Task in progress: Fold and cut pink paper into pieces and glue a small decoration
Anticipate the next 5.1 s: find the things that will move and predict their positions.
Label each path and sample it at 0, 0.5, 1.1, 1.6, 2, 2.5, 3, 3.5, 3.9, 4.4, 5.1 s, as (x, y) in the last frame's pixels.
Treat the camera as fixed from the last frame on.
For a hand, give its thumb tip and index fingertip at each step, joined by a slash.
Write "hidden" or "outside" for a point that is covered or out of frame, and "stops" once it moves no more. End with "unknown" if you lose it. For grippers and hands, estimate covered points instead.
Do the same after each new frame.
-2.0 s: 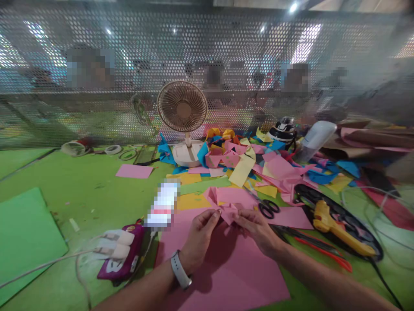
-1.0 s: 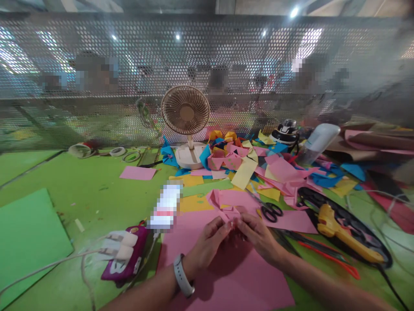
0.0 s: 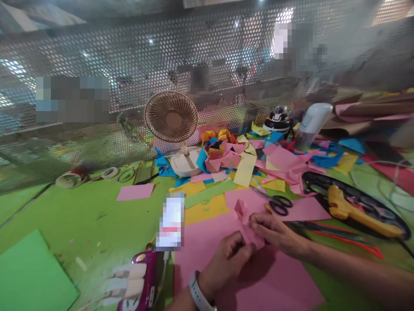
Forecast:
folded pink paper bow: (248, 225) (248, 228) (245, 225) (255, 247) (257, 251) (255, 254) (257, 243) (253, 238) (251, 245) (238, 236) (239, 232)
left hand: (257, 245)/(258, 251) (247, 239)/(242, 241) (244, 233)/(241, 240) (253, 241)/(248, 254) (256, 251)/(247, 259) (256, 253)/(244, 257) (256, 249)/(250, 253) (255, 248)/(248, 249) (251, 253)/(246, 262) (226, 240)/(236, 229) (229, 241)/(231, 220)
right hand: (252, 224)/(261, 235) (250, 227)/(260, 239) (249, 227)/(258, 239) (253, 228)/(257, 241) (253, 230)/(259, 246) (257, 227)/(258, 235) (257, 226)/(258, 233) (249, 221)/(253, 230) (253, 233)/(257, 239) (260, 251)/(252, 244) (261, 258)/(246, 254)

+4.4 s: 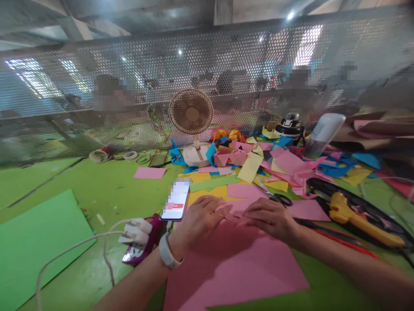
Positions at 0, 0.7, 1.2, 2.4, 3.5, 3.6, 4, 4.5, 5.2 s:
folded pink paper bow: (233, 214) (234, 211) (236, 210) (234, 208) (233, 210) (234, 211) (238, 211) (233, 212) (231, 205)
metal tweezers: hidden hidden hidden (304, 229) (294, 215) (302, 208) (277, 197) (278, 186) (235, 181)
left hand: (222, 216)/(232, 209) (225, 218)/(229, 202) (223, 223)/(232, 203) (216, 206)/(220, 199) (219, 214)/(228, 216) (222, 216)/(230, 217) (228, 221)/(240, 218) (225, 215)/(235, 213) (217, 212)/(222, 204)
right hand: (251, 229)/(245, 222) (251, 233)/(238, 227) (248, 223)/(244, 222) (288, 175)/(285, 178) (311, 213)/(306, 212) (307, 203)/(301, 202) (270, 196)/(274, 201) (271, 189)/(270, 195) (237, 187)/(237, 187)

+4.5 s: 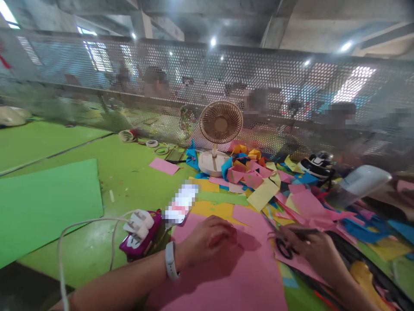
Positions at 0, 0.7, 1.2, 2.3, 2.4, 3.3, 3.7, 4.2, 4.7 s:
folded pink paper bow: (238, 238) (236, 227) stops
metal tweezers: (296, 232) (248, 205) (262, 234) stops
yellow hot glue gun: (367, 283) (367, 283) (367, 283) hidden hidden (261, 247) stops
left hand: (229, 238)/(239, 239) (220, 229)/(227, 223) (219, 231)/(225, 221) (218, 236)/(227, 222) (218, 234)/(225, 222) (224, 231)/(222, 234) stops
right hand: (284, 228)/(281, 234) (247, 211)/(246, 211) (303, 253)/(286, 239) unknown

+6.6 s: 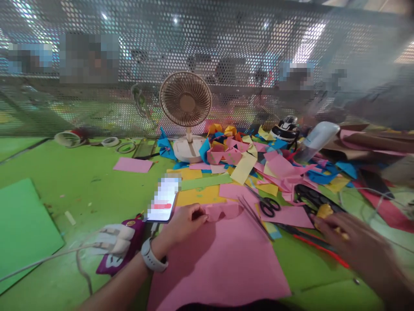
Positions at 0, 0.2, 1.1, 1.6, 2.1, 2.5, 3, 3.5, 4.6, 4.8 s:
metal tweezers: (254, 218) (254, 218) (244, 193) (234, 192) (235, 193) (235, 193) (236, 193) (240, 205) (243, 200) (242, 200)
yellow hot glue gun: (331, 219) (332, 230) stops
right hand: (313, 226)/(316, 227) (261, 229)/(267, 226) (238, 192)/(238, 197) (231, 193)/(228, 194) (232, 192)/(228, 195) (233, 194)/(229, 194) (234, 193)/(231, 195) (239, 208)/(232, 205) (242, 198)/(238, 200) (241, 197)/(237, 199)

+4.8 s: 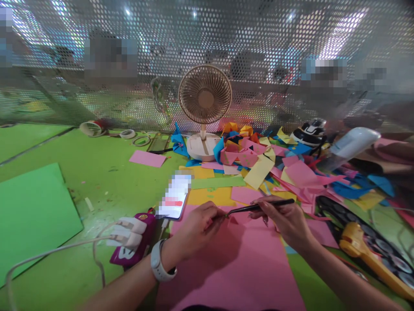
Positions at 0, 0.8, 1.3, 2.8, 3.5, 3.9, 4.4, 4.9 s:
folded pink paper bow: (238, 218) (237, 218) (237, 224) (240, 240) (241, 242) (241, 242) (242, 250) (244, 246)
metal tweezers: (261, 206) (260, 203) (255, 209) (251, 220) (250, 221) (251, 221) (252, 220) (253, 218)
left hand: (225, 218)/(229, 223) (209, 229)/(221, 213) (224, 231)/(220, 229) (225, 256)/(225, 248) (225, 258)/(224, 250) (227, 259)/(224, 249) (224, 246)/(223, 249) (224, 237)/(225, 244)
right hand: (260, 204)/(254, 204) (262, 199)/(256, 200) (257, 204)/(252, 205) (251, 212)/(247, 216) (249, 213)/(246, 218) (250, 213)/(245, 219) (251, 213)/(246, 218) (253, 210)/(248, 215)

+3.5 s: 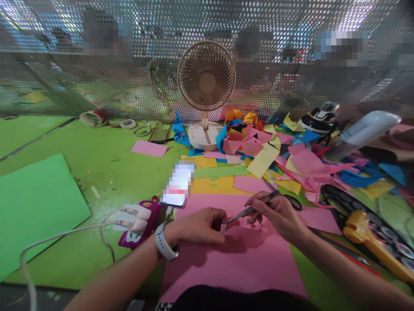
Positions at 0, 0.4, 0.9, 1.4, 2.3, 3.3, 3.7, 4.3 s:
left hand: (226, 243)/(225, 235) (229, 243)/(226, 234) (225, 232)/(225, 235) (225, 223)/(226, 229) (228, 224)/(228, 230) (230, 229)/(228, 233) (230, 228)/(228, 232) (231, 225)/(228, 230)

